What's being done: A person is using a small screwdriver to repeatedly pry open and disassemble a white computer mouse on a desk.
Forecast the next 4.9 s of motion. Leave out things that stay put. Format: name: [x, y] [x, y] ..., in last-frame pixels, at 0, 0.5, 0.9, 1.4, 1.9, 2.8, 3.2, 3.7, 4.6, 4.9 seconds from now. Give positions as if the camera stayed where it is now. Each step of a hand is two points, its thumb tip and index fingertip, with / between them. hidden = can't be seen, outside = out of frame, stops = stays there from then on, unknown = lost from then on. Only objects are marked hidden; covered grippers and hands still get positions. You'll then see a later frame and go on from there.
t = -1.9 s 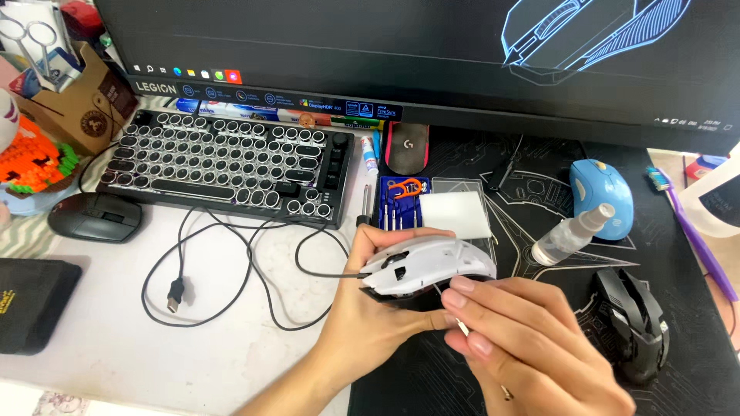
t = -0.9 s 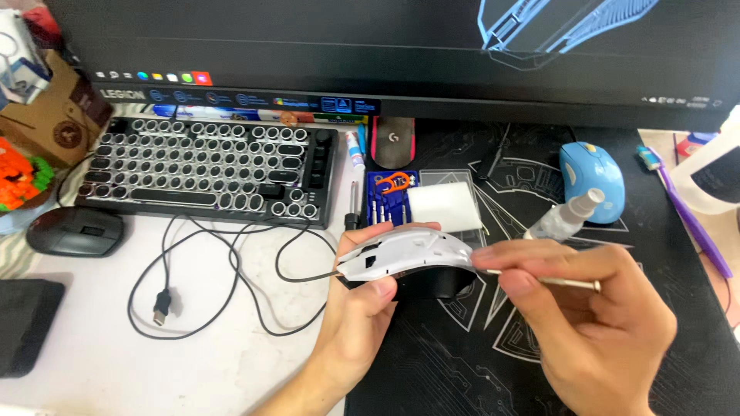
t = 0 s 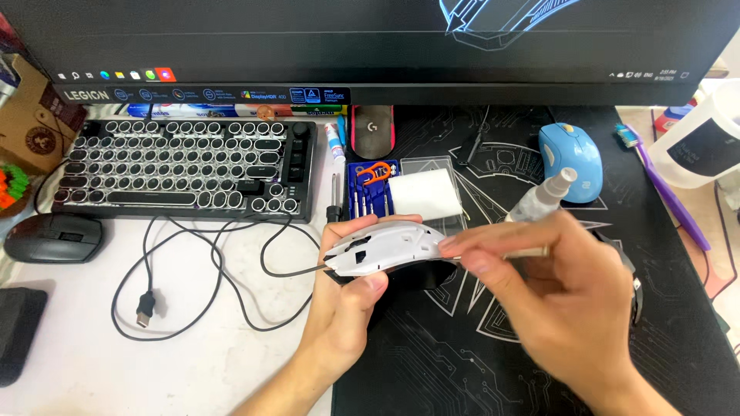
white wired computer mouse: [391, 252] [383, 249] [387, 246] [378, 246] [364, 275] [378, 304] [381, 311] [387, 308] [363, 293] [366, 293]
small silver screwdriver: [506, 254] [457, 319] [433, 299] [514, 240] [503, 258] [488, 282] [478, 263] [457, 256] [475, 285] [476, 284]
left hand: [382, 277]/[376, 227] [376, 271]/[363, 229] [375, 268]/[368, 232] [363, 270]/[361, 220] [319, 245]/[400, 214] [337, 267]/[428, 271] [344, 275]/[422, 280] [352, 259]/[446, 261] [325, 244]/[400, 248] [325, 245]/[401, 251]
right hand: [473, 252]/[488, 258] [435, 279]/[463, 322] [416, 286]/[432, 299] [498, 240]/[509, 241] [487, 254]/[497, 254] [463, 274]/[486, 280] [457, 269]/[462, 269] [452, 257]/[446, 279] [453, 282]/[468, 287] [449, 284]/[465, 288]

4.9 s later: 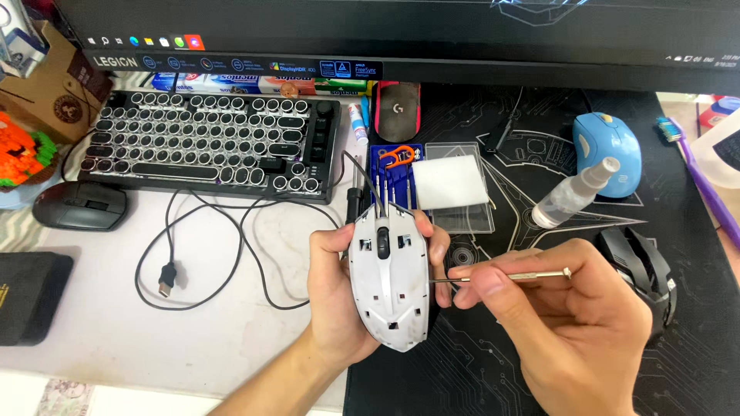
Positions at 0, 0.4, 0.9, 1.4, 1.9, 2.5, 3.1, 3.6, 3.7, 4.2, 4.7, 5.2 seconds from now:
white wired computer mouse: [390, 278] [393, 275] [386, 277] [382, 268] [380, 271] [384, 273] [387, 263] [399, 252] [416, 253] [452, 271] [458, 285] [451, 278]
small silver screwdriver: [506, 276] [492, 312] [477, 259] [518, 298] [494, 286] [476, 263] [480, 271] [519, 220] [511, 226] [501, 244] [501, 272] [518, 270]
left hand: [350, 228]/[428, 237] [355, 228]/[427, 235] [355, 221]/[428, 229] [347, 216]/[417, 223] [345, 215]/[414, 219] [349, 218]/[418, 223] [346, 220]/[412, 220] [347, 210]/[412, 196] [361, 209]/[407, 197] [441, 251]/[442, 221] [449, 287]/[453, 236] [440, 283]/[446, 229]
right hand: [478, 274]/[494, 280] [457, 284]/[487, 290] [472, 262]/[475, 278] [486, 280]/[511, 300] [469, 280]/[486, 286] [466, 263]/[476, 274] [453, 267]/[470, 280] [515, 220]/[497, 200] [505, 234]/[478, 211] [461, 259]/[451, 221] [469, 300]/[455, 232] [454, 305]/[451, 237]

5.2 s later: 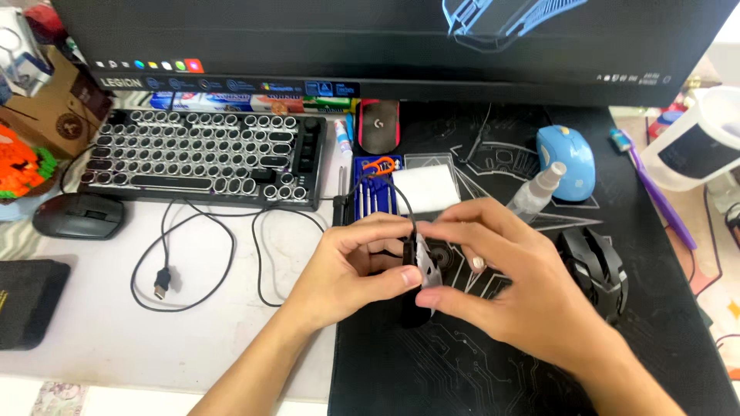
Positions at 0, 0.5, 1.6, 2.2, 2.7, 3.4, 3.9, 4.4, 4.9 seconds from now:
white wired computer mouse: [421, 273] [423, 286] [385, 275] [374, 241] [367, 248] [379, 256] [372, 252] [359, 244] [344, 238]
small silver screwdriver: [476, 262] [486, 271] [450, 232] [460, 272] [467, 313] [468, 315] [469, 301] [470, 287] [471, 274]
left hand: [413, 279]/[417, 231] [418, 297]/[428, 246] [373, 245]/[404, 236] [325, 201]/[387, 207] [339, 218]/[387, 219] [340, 210]/[410, 201] [322, 220]/[387, 197] [299, 200]/[387, 187] [279, 193]/[383, 174]
right hand: [423, 296]/[418, 235] [424, 308]/[430, 275] [400, 255]/[388, 229] [396, 277]/[395, 233] [393, 284]/[389, 270] [383, 321]/[398, 267] [380, 301]/[388, 276] [492, 248]/[452, 237] [538, 245]/[461, 275]

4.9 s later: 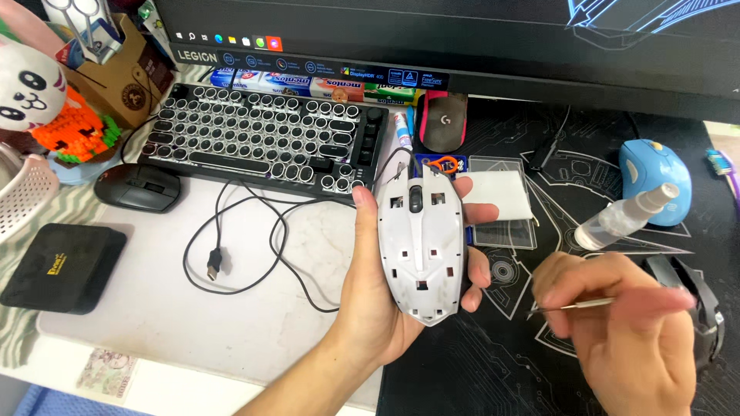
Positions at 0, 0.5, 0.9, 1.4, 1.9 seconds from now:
white wired computer mouse: [422, 245] [432, 247] [439, 255] [436, 257] [424, 259]
small silver screwdriver: [572, 305] [551, 331] [540, 323] [544, 336] [513, 339]
left hand: [358, 190]/[471, 179] [381, 201]/[463, 206] [385, 203]/[468, 212] [377, 206]/[464, 210] [376, 215]/[451, 218]
right hand: [685, 288]/[550, 302] [530, 337]/[494, 316] [501, 323]/[503, 313] [497, 325]/[487, 315] [470, 325]/[459, 331]

